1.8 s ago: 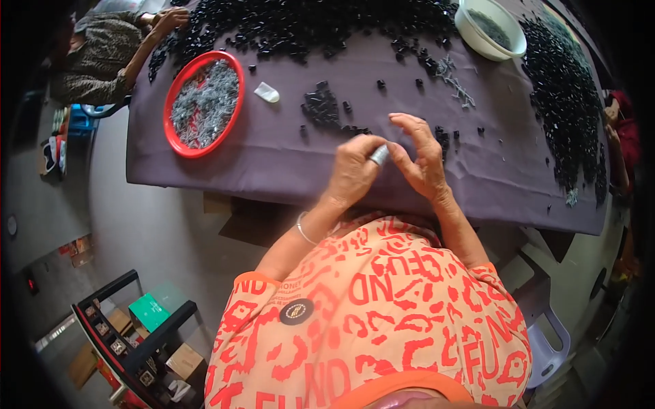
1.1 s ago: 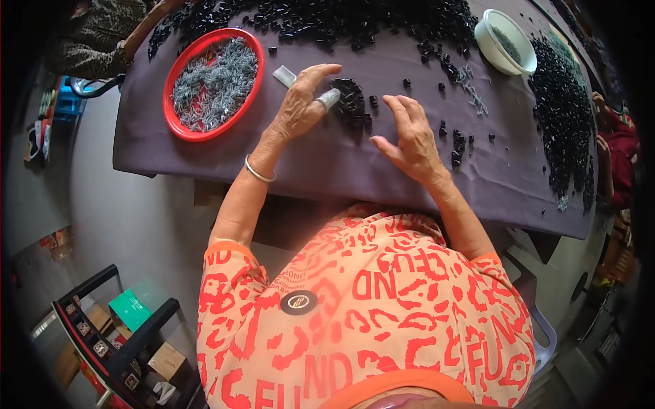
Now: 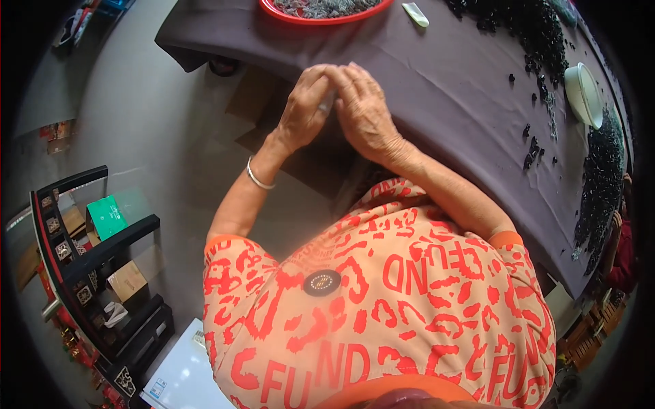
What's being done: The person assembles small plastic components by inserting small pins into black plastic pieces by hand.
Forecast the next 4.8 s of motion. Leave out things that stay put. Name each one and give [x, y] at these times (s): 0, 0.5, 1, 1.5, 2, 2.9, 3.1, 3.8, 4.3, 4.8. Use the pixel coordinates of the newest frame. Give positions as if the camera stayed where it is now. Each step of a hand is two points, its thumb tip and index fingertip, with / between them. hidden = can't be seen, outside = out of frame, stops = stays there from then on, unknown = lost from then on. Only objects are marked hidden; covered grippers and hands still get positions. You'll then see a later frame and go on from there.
small heap of black plastic pieces: hidden hidden hidden hidden hidden [489, 103] [501, 109] [493, 105] [514, 114] [500, 107]
left hand: [327, 94]/[337, 74] [310, 110]/[313, 95] [446, 99]/[463, 96] [540, 89]/[550, 83] [507, 100]/[517, 97] [516, 67]/[528, 67] [503, 83]/[513, 78] [480, 52]/[481, 34] [510, 125]/[507, 93] [476, 109]/[484, 80]
right hand: [340, 101]/[332, 69] [331, 143]/[322, 126] [559, 361]/[574, 366] [590, 178]/[598, 174] [546, 168]/[549, 164] [528, 79]/[529, 69] [515, 83]/[515, 73] [490, 66]/[491, 47] [529, 127]/[530, 115] [515, 163]/[527, 150]

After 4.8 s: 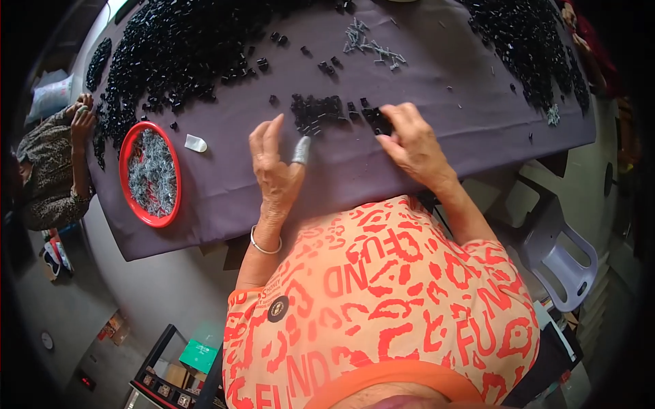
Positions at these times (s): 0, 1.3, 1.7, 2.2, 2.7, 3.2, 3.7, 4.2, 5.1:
small black plastic piece: [273, 100] [273, 100] [273, 100] [273, 100] [273, 100] [279, 98] [298, 127] [326, 170] [328, 180]
small grey pin: hidden hidden hidden hidden [373, 90] [381, 106] [391, 101] [336, 160] [336, 176]
left hand: [302, 142]/[280, 117] [335, 145]/[331, 127] [336, 149]/[332, 130] [287, 131]/[283, 116] [267, 106]/[254, 94] [278, 99]/[280, 90] [264, 130]/[264, 121] [323, 170]/[325, 157] [329, 182]/[330, 172]
right hand: [384, 135]/[384, 110] [374, 86]/[367, 77] [387, 94]/[385, 85] [339, 83]/[334, 74] [375, 91]/[375, 89] [385, 107]/[385, 105] [394, 100]/[393, 95] [348, 157]/[344, 152] [341, 179]/[341, 174]

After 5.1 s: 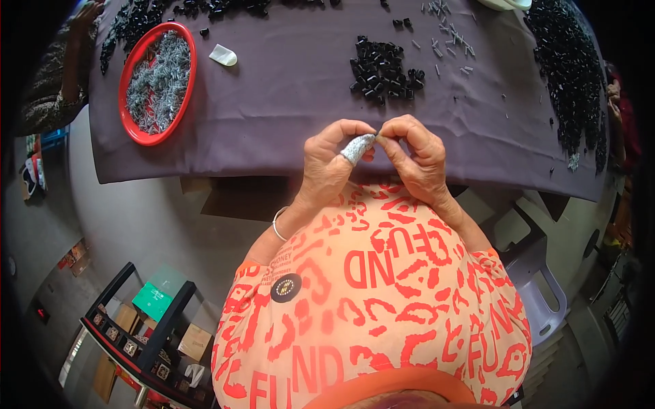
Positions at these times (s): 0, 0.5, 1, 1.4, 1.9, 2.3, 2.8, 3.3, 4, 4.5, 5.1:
small black plastic piece: [374, 135] [352, 123] [365, 113] [385, 120] [392, 131] [392, 135] [375, 131] [367, 118] hidden hidden hidden
small grey pin: [377, 135] [359, 123] [374, 112] [390, 120] [397, 130] hidden hidden hidden hidden hidden hidden
small black plastic piece: hidden hidden [398, 95] [410, 115] [409, 127] [399, 131] [379, 128] hidden hidden hidden hidden
left hand: [366, 139]/[370, 129] [346, 126]/[349, 119] [357, 116]/[361, 107] [375, 123]/[376, 110] [383, 137]/[384, 122] [382, 142]/[383, 125] [368, 138]/[371, 125] [359, 123]/[363, 117] [346, 142]/[338, 137] [355, 122]/[357, 120] [288, 86]/[287, 66]
right hand: [380, 140]/[383, 134] [359, 87]/[356, 75] [400, 101]/[395, 80] [412, 124]/[414, 108] [413, 136]/[417, 125] [402, 140]/[408, 130] [386, 135]/[385, 128] [376, 126]/[371, 116] [328, 154]/[319, 118] [447, 99]/[451, 94] [462, 120]/[465, 113]

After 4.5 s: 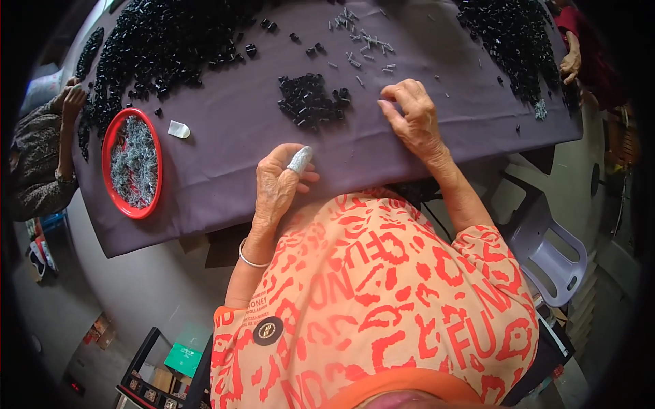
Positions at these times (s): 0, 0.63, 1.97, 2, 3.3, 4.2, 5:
small heap of black plastic pieces: [311, 100] [311, 100] [324, 101] stops
small black plastic piece: hidden hidden hidden hidden hidden [321, 66] [322, 121]
small grey pin: hidden hidden [361, 78] [360, 79] [377, 95] [377, 92] [332, 119]
left hand: [305, 154]/[308, 151] [241, 139]/[235, 122] [323, 125]/[321, 108] [324, 127]/[322, 109] [304, 75]/[304, 64] [324, 72]/[324, 64] [311, 129]/[313, 118]
right hand: [384, 102]/[385, 97] [405, 117]/[405, 110] [366, 82]/[369, 78] [361, 82]/[365, 77] [380, 98]/[381, 91] [379, 94]/[379, 89] [343, 120]/[339, 112]

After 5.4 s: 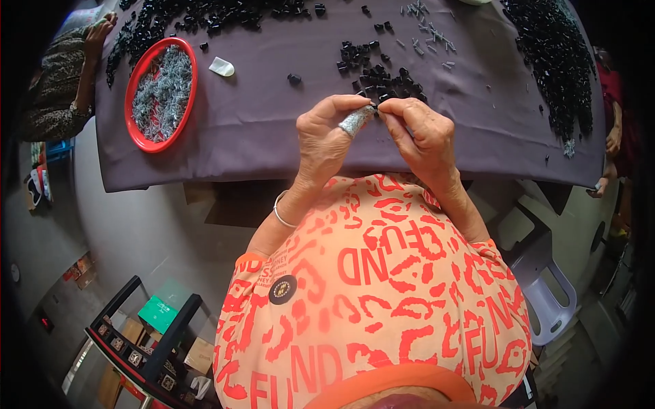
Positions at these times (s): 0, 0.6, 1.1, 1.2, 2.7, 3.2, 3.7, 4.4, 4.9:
small black plastic piece: [372, 106] [366, 111] [361, 119] [360, 118] [340, 109] [352, 111] [364, 122] stops
small grey pin: [377, 108] [370, 113] [364, 120] [365, 119] [346, 109] [359, 111] [368, 123] hidden hidden
small black plastic piece: hidden hidden hidden hidden [379, 97] [380, 111] [374, 125] [372, 127] [369, 123]
left hand: [365, 111]/[364, 99] [358, 118]/[358, 105] [356, 125]/[355, 115] [353, 123]/[354, 114] [332, 115]/[333, 106] [341, 116]/[345, 106] [356, 127]/[355, 116] [357, 135]/[357, 121] [359, 133]/[359, 114]
right hand: [387, 113]/[385, 106] [380, 116]/[378, 109] [373, 124]/[372, 116] [375, 123]/[375, 114] [381, 104]/[378, 87] [385, 119]/[381, 103] [384, 131]/[382, 120] [384, 133]/[379, 124] [377, 129]/[374, 120]

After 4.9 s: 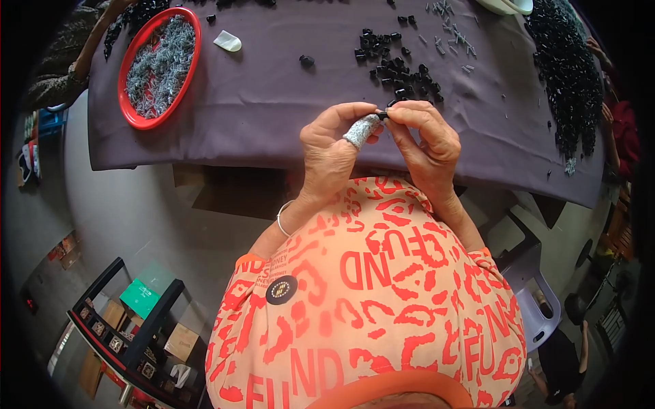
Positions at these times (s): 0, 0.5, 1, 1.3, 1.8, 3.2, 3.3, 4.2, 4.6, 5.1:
small heap of black plastic pieces: [397, 70] [397, 70] [397, 70] [397, 70] [397, 70] [397, 70] [397, 70] [398, 80] [409, 82] [409, 82]
small black plastic piece: hidden hidden hidden hidden hidden hidden hidden [347, 34] [366, 37] hidden
left hand: [372, 125]/[374, 105] [359, 114]/[370, 103] [369, 116]/[368, 109] [363, 124]/[365, 112] [374, 118]/[366, 115] [364, 113]/[358, 102] [332, 83]/[327, 75] [303, 70]/[304, 58] [358, 40]/[362, 27] [368, 43]/[366, 36]
right hand: [391, 124]/[390, 114] [384, 115]/[388, 99] [381, 117]/[382, 102] [380, 120]/[381, 105] [378, 125]/[379, 111] [422, 81]/[424, 73] [414, 66]/[415, 58] [403, 80]/[400, 66] [447, 69]/[448, 62] [418, 45]/[419, 39]

